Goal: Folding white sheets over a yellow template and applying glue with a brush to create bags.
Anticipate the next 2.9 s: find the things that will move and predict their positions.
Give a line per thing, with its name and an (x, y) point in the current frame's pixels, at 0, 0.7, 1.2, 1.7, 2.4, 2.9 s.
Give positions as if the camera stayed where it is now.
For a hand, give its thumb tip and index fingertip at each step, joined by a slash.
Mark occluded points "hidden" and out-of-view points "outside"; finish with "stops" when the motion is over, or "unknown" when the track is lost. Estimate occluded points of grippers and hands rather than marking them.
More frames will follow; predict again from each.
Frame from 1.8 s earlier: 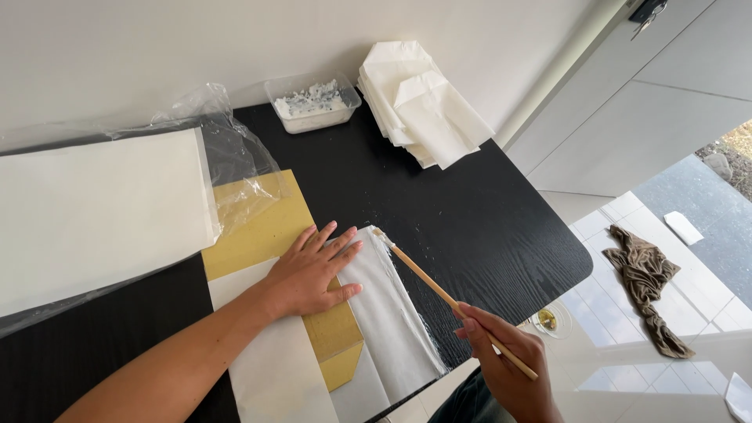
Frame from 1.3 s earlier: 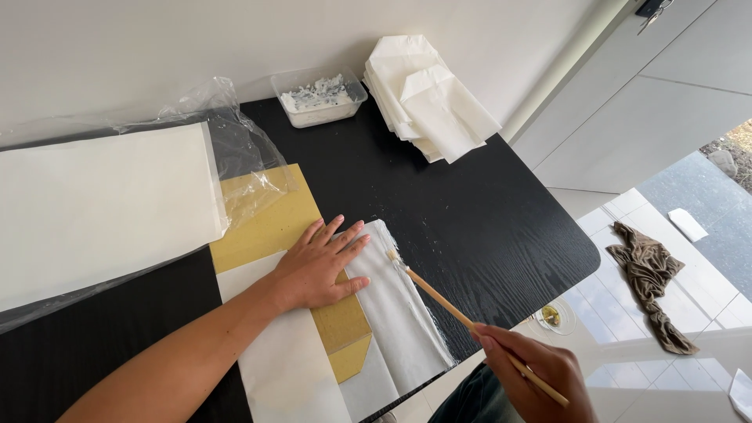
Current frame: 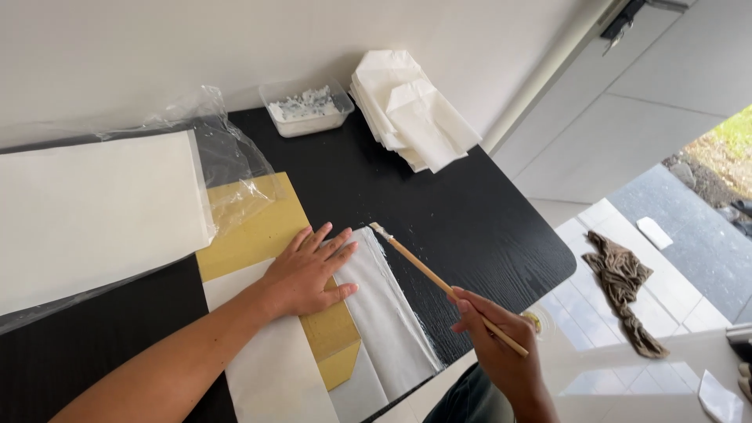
wooden glue brush: (449, 290) (464, 320) (517, 421) (573, 399) (431, 304) (427, 295)
right hand: (463, 306)/(459, 291) (474, 334)/(466, 322) outside outside/(594, 415) (443, 326)/(448, 309) (438, 319)/(440, 299)

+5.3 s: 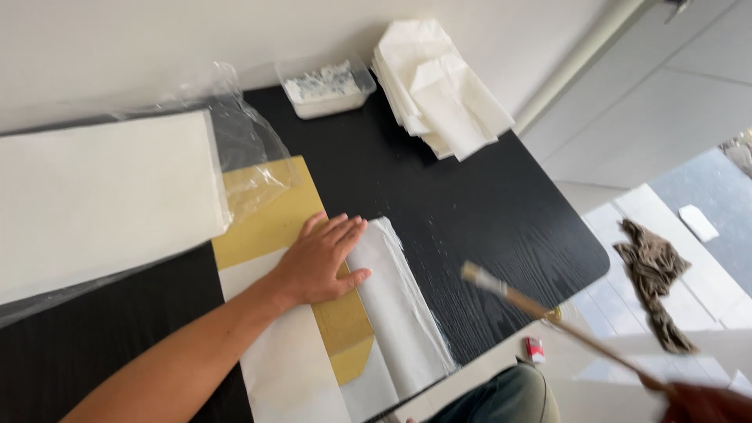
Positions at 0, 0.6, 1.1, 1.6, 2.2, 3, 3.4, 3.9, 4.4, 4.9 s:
wooden glue brush: (570, 330) (383, 101) (398, 106) stops
white paper sheet: (328, 341) (314, 312) (325, 333) (331, 346) (334, 345) (344, 336) (347, 336) (345, 329) (333, 344) (335, 345)
left hand: (365, 273)/(363, 225) (361, 269)/(366, 225) (354, 254)/(360, 219) (349, 239)/(353, 208) (347, 234)/(349, 204) (334, 246)/(342, 210) (304, 384)/(272, 303) (313, 403)/(280, 296) (312, 388)/(280, 283) (314, 389)/(280, 283)
right hand: (662, 351)/(643, 351) (408, 93)/(400, 100) (468, 242)/(467, 220) (464, 418)/(458, 400) (533, 304)/(485, 294) (438, 270)/(401, 263) (437, 263)/(399, 257) (433, 261)/(403, 257) (387, 286)/(337, 279) (340, 328)/(325, 303)

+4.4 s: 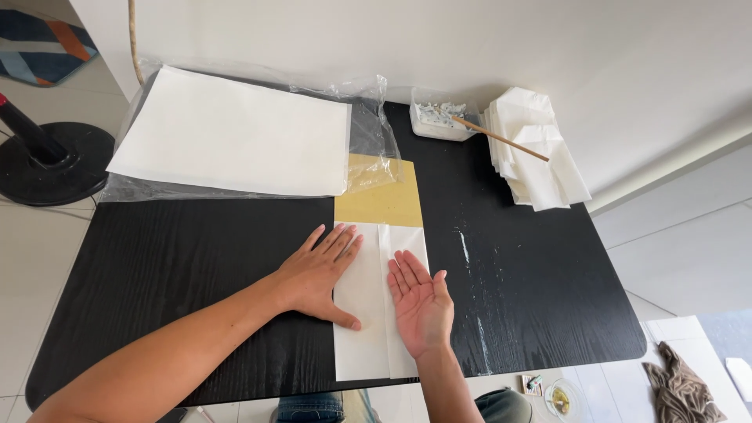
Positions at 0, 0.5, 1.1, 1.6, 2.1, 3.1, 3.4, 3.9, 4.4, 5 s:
white paper sheet: (383, 302) (385, 302) (382, 296) (383, 297) (381, 298) (386, 295) (388, 294) (398, 292) (404, 276) (398, 268)
yellow cardboard template: (380, 204) (380, 204) (380, 204) (380, 204) (380, 204) (380, 204) (380, 204) (405, 196) (415, 187) (408, 176)
left hand: (354, 329)/(357, 239) (355, 331)/(356, 241) (361, 327)/(357, 241) (352, 325)/(356, 236) (354, 326)/(356, 236) (354, 323)/(357, 233) (357, 321)/(361, 233) (366, 315)/(377, 236) (372, 290)/(376, 247) (373, 321)/(387, 261)
right hand: (444, 271)/(403, 253) (399, 286)/(389, 266) (388, 283)/(382, 257) (395, 417)/(390, 378) (390, 316)/(384, 284) (394, 411)/(389, 363) (402, 411)/(421, 358) (403, 377)/(425, 332) (396, 361)/(407, 324) (411, 360)/(419, 321)

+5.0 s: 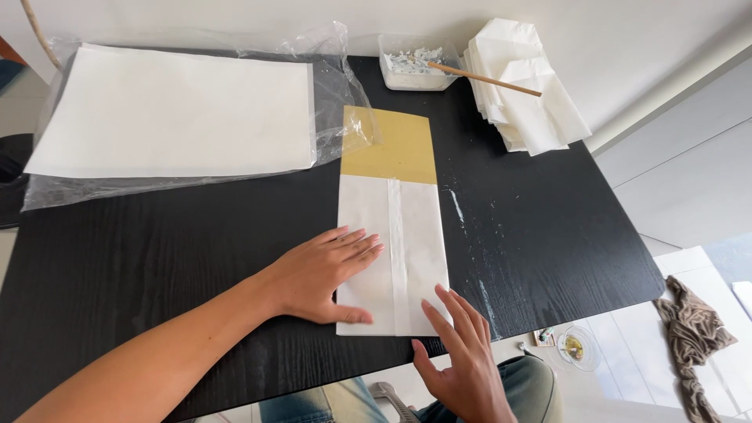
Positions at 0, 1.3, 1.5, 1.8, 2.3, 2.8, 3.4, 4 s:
white paper sheet: (391, 255) (382, 256) (382, 254) (384, 252) (381, 252) (368, 240) stops
yellow cardboard template: (388, 148) (383, 154) (382, 151) (381, 149) (382, 150) (364, 138) stops
left hand: (370, 320)/(377, 249) (362, 265)/(374, 243) (363, 263)/(372, 243) (364, 267)/(373, 242) (363, 259)/(371, 236) (351, 246)/(350, 237) (357, 284)/(357, 239) (359, 292)/(361, 231)
right hand: (418, 352)/(422, 309) (408, 272)/(419, 259) (405, 268)/(407, 248) (408, 263)/(394, 247) (400, 247)/(407, 233) (411, 280)/(407, 253) (378, 318)/(383, 239) (382, 323)/(379, 222)

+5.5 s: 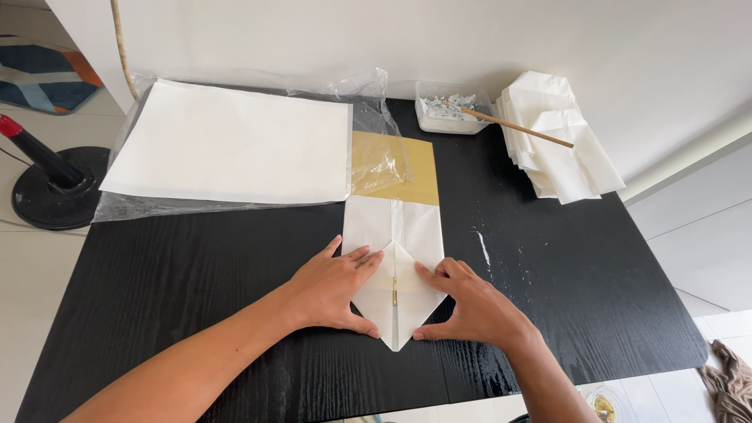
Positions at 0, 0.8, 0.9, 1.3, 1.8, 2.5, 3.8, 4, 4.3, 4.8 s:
left hand: (375, 335)/(374, 256) (373, 334)/(377, 242) (367, 334)/(376, 243) (360, 308)/(362, 248) (368, 318)/(369, 243) (390, 320)/(379, 233) (382, 275)/(383, 272) (378, 278)/(382, 277) (385, 282)/(380, 282) (391, 283)/(389, 273)
right hand: (411, 339)/(418, 267) (400, 352)/(418, 261) (409, 337)/(420, 268) (428, 311)/(426, 276) (414, 323)/(417, 263) (383, 319)/(403, 239) (425, 277)/(419, 273) (426, 283)/(419, 277) (422, 282)/(422, 280) (410, 289)/(424, 280)

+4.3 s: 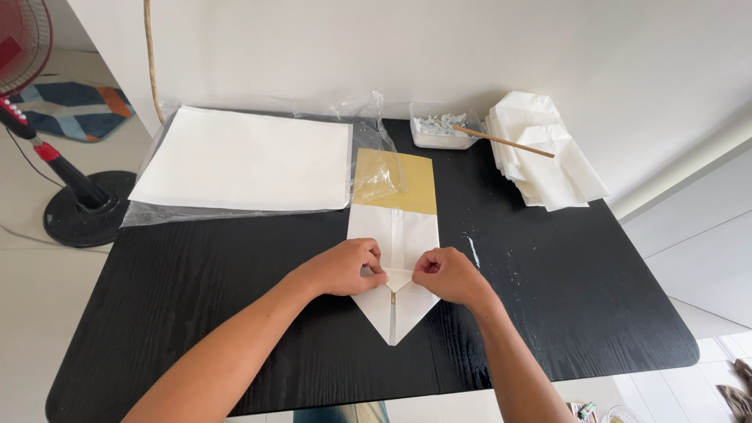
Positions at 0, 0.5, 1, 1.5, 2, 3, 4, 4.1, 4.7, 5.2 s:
wooden glue brush: (503, 141) (503, 141) (503, 141) (503, 141) (513, 131) (483, 129) (510, 121) (513, 116) (522, 134) (492, 182)
left hand: (382, 279)/(378, 280) (388, 281)/(387, 272) (385, 293)/(384, 283) (387, 302)/(387, 280) (385, 297)/(385, 282) (382, 289)/(381, 275) (384, 280)/(380, 275) (384, 277)/(379, 275) (384, 271)/(374, 270) (375, 272)/(380, 260)
right hand: (419, 281)/(419, 279) (407, 288)/(421, 280) (398, 277)/(421, 270) (495, 185)/(506, 189) (533, 131)/(523, 135) (507, 132)/(497, 134) (534, 129)/(524, 129) (553, 123)/(543, 122) (609, 97)/(584, 118) (541, 138)/(524, 163)

